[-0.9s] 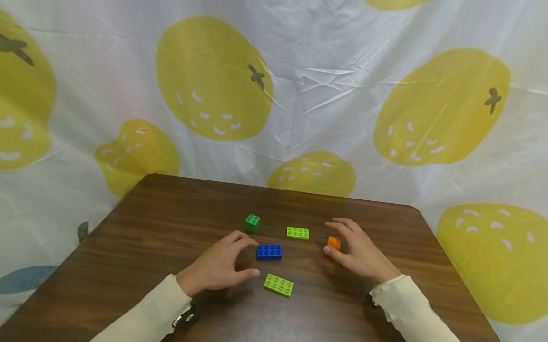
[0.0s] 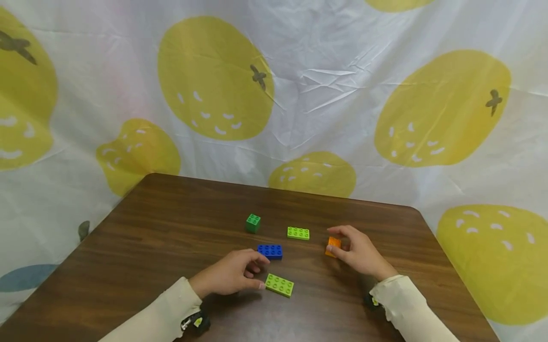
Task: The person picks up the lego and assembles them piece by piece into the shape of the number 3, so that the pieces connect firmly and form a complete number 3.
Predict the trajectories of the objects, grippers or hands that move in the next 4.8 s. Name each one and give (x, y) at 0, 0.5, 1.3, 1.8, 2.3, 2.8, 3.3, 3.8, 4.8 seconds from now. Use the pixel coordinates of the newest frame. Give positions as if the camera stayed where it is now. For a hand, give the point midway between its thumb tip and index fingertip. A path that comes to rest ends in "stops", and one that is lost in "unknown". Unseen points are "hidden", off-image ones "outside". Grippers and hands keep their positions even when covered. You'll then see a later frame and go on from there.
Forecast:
orange square lego brick: (333, 247) (332, 247) (333, 248) (331, 247) (326, 248) (316, 252) (309, 258) (300, 266) (290, 278)
right hand: (328, 236) (330, 236) (331, 240) (330, 240) (325, 240) (314, 245) (308, 250) (299, 257) (289, 271)

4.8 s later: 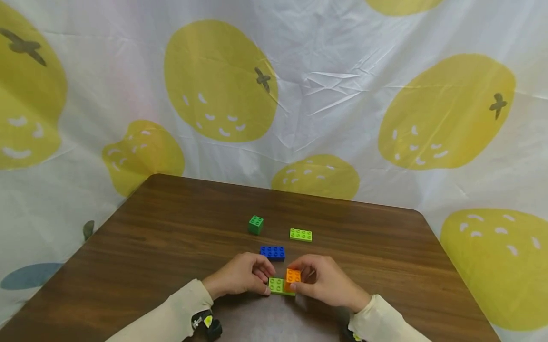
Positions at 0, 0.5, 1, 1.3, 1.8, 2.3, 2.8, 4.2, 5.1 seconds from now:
right hand: (291, 272) (291, 274) (292, 274) (291, 274) (290, 275) (290, 276) (289, 274) (284, 242) (278, 242)

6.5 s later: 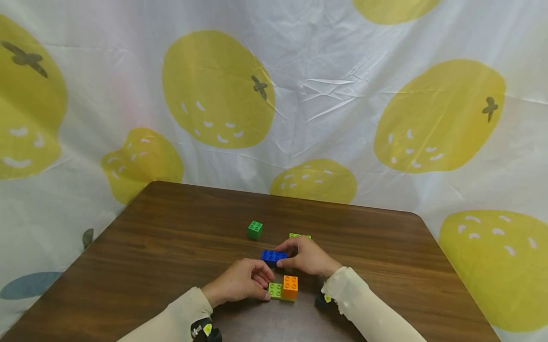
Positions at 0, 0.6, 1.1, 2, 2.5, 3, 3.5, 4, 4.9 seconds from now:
blue rectangular lego brick: (274, 256) (277, 254) (280, 254) (286, 271) (285, 275) stops
right hand: (279, 253) (282, 250) (286, 250) (291, 266) (290, 270) stops

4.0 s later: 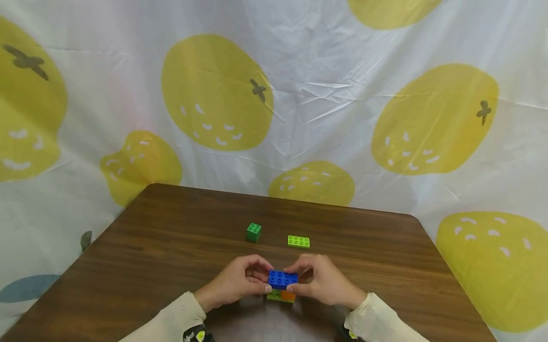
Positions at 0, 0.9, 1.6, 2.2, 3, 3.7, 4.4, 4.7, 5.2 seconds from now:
right hand: (287, 275) (287, 276) (288, 275) (291, 257) (283, 237) (273, 226) (264, 222) (262, 224) (259, 228)

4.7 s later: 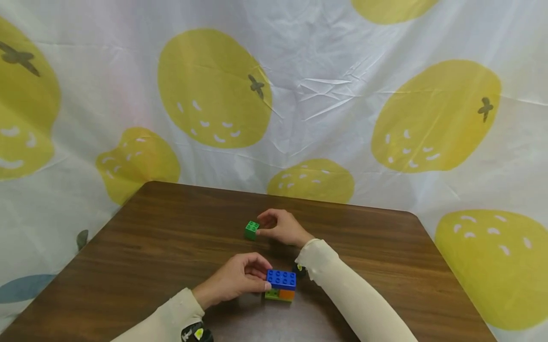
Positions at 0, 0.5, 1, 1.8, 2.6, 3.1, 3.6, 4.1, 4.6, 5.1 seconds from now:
green square lego brick: (252, 230) (251, 230) (253, 231) (261, 229) (272, 234) (277, 237) (281, 242) (289, 248) (290, 258) (292, 264)
right hand: (261, 222) (258, 226) (260, 225) (266, 224) (278, 228) (282, 232) (286, 236) (293, 242) (294, 249) (297, 256)

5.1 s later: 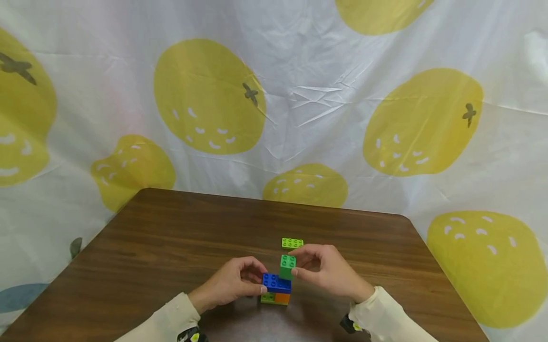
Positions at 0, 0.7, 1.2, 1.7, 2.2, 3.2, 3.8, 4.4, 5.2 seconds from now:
right hand: (292, 259) (291, 265) (289, 267) (289, 269) (290, 272) (289, 273) (289, 269) (295, 256) (292, 240)

